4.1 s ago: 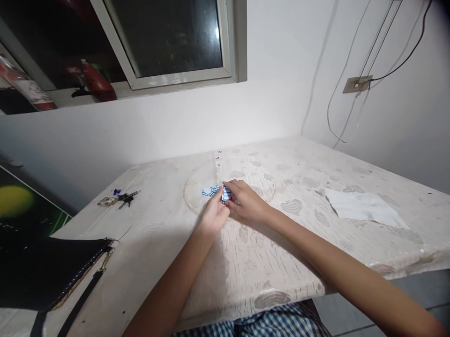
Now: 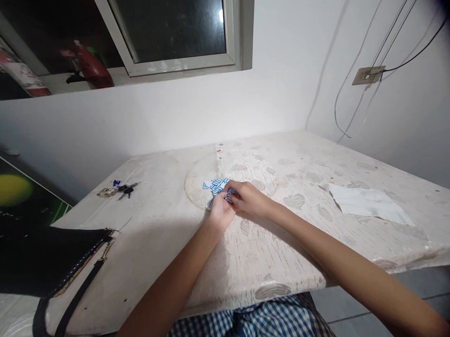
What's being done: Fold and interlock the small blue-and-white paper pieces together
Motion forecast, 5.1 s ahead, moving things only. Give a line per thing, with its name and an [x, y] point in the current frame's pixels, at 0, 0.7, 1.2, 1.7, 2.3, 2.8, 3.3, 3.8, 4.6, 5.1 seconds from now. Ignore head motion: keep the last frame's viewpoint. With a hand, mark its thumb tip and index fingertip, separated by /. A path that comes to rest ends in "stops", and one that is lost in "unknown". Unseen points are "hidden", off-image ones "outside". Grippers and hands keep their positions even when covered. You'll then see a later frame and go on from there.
stack of blue-and-white paper pieces: [230, 196] [237, 185] [235, 187] [235, 187] [237, 184] [236, 180] [209, 172] [214, 172] [217, 175] [217, 175]
left hand: [231, 192]/[229, 186] [235, 184]/[236, 183] [233, 185]/[233, 183] [233, 185]/[232, 182] [238, 183]/[237, 184] [242, 185]/[243, 190] [215, 177]/[217, 178] [219, 178]/[220, 180] [222, 180]/[224, 184] [222, 180]/[223, 184]
right hand: [233, 197]/[224, 194] [241, 185]/[233, 181] [240, 185]/[232, 184] [240, 185]/[233, 182] [241, 184]/[235, 181] [240, 182]/[231, 168] [240, 199]/[240, 192] [242, 198]/[242, 193] [243, 201]/[243, 199] [244, 200]/[236, 192]

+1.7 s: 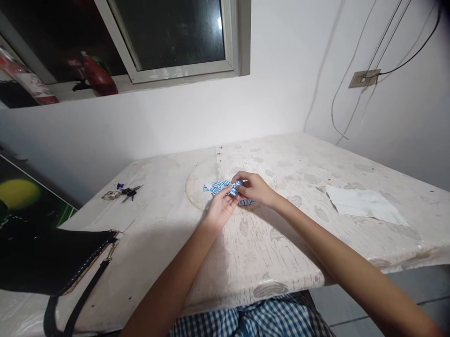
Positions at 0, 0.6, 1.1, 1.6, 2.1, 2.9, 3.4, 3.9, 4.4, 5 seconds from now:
stack of blue-and-white paper pieces: [234, 189] [236, 186] [235, 183] [209, 175] [214, 175] stops
left hand: [232, 188]/[231, 185] [237, 186]/[236, 187] [241, 187]/[242, 193] [215, 180]/[217, 181] [219, 181]/[220, 183] [222, 183]/[224, 187] stops
right hand: [239, 188]/[232, 185] [240, 186]/[234, 184] [239, 185]/[230, 171] [239, 201]/[239, 194] [241, 200]/[241, 195] [243, 203]/[242, 201] [243, 202]/[236, 194] [246, 203]/[236, 199] [244, 203]/[231, 188] [245, 205]/[230, 189]

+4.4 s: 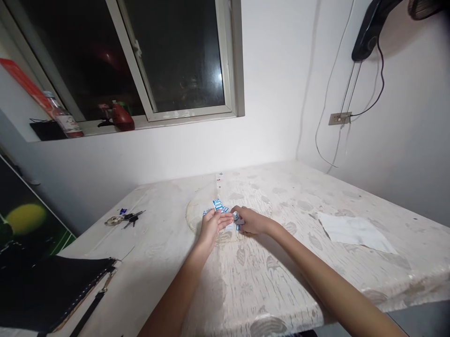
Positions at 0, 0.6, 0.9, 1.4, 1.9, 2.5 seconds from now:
stack of blue-and-white paper pieces: [218, 204] [218, 205] [218, 205] [234, 213] stops
small blue-and-white paper piece: [238, 222] [237, 222] [236, 222] [236, 208] hidden hidden
left hand: [221, 209]/[224, 214] [222, 209]/[224, 214] [223, 210]/[224, 214] [237, 216]/[239, 221] [239, 212]/[240, 218] [235, 209]/[239, 219]
right hand: [244, 230]/[231, 214] [245, 231]/[230, 216] [240, 227]/[228, 217] [234, 208]/[235, 205] stops

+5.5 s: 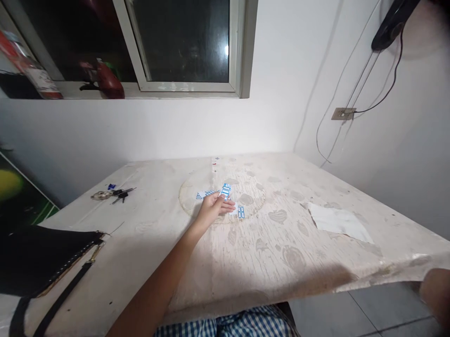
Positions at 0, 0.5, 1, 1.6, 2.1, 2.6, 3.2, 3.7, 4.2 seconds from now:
stack of blue-and-white paper pieces: [226, 191] [227, 191] [218, 187] [216, 188] [219, 189] [229, 198] [234, 199] stops
small blue-and-white paper piece: [240, 213] [240, 213] [240, 213] [240, 209] [242, 205] [239, 189] [240, 192] hidden hidden
left hand: [228, 192]/[230, 200] [229, 192]/[229, 200] [218, 189]/[222, 195] [220, 190]/[222, 196] [222, 191]/[224, 197] [231, 198]/[231, 204] [236, 199]/[237, 205] stops

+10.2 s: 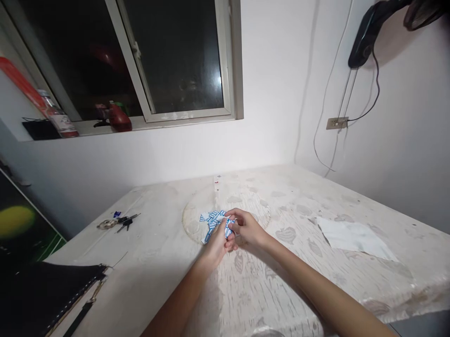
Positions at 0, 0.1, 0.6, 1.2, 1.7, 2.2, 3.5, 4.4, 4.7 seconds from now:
stack of blue-and-white paper pieces: [229, 227] [228, 229] [212, 222] [214, 222] [219, 224] [228, 233] [221, 226] [229, 236] [227, 236]
small blue-and-white paper piece: hidden hidden hidden hidden hidden hidden [235, 221] [230, 234] hidden
left hand: [228, 217]/[234, 226] [226, 216]/[230, 227] [209, 216]/[213, 220] [211, 216]/[218, 222] [218, 219]/[224, 222] [231, 225]/[234, 229] [218, 221]/[224, 225] [230, 226]/[235, 230] unknown
right hand: [227, 225]/[225, 217] [229, 222]/[227, 212] [236, 234]/[234, 234] [242, 235]/[233, 228] [237, 217]/[231, 217] [231, 229]/[228, 224] [238, 225]/[240, 228] [229, 229]/[235, 232] [228, 231]/[235, 233]

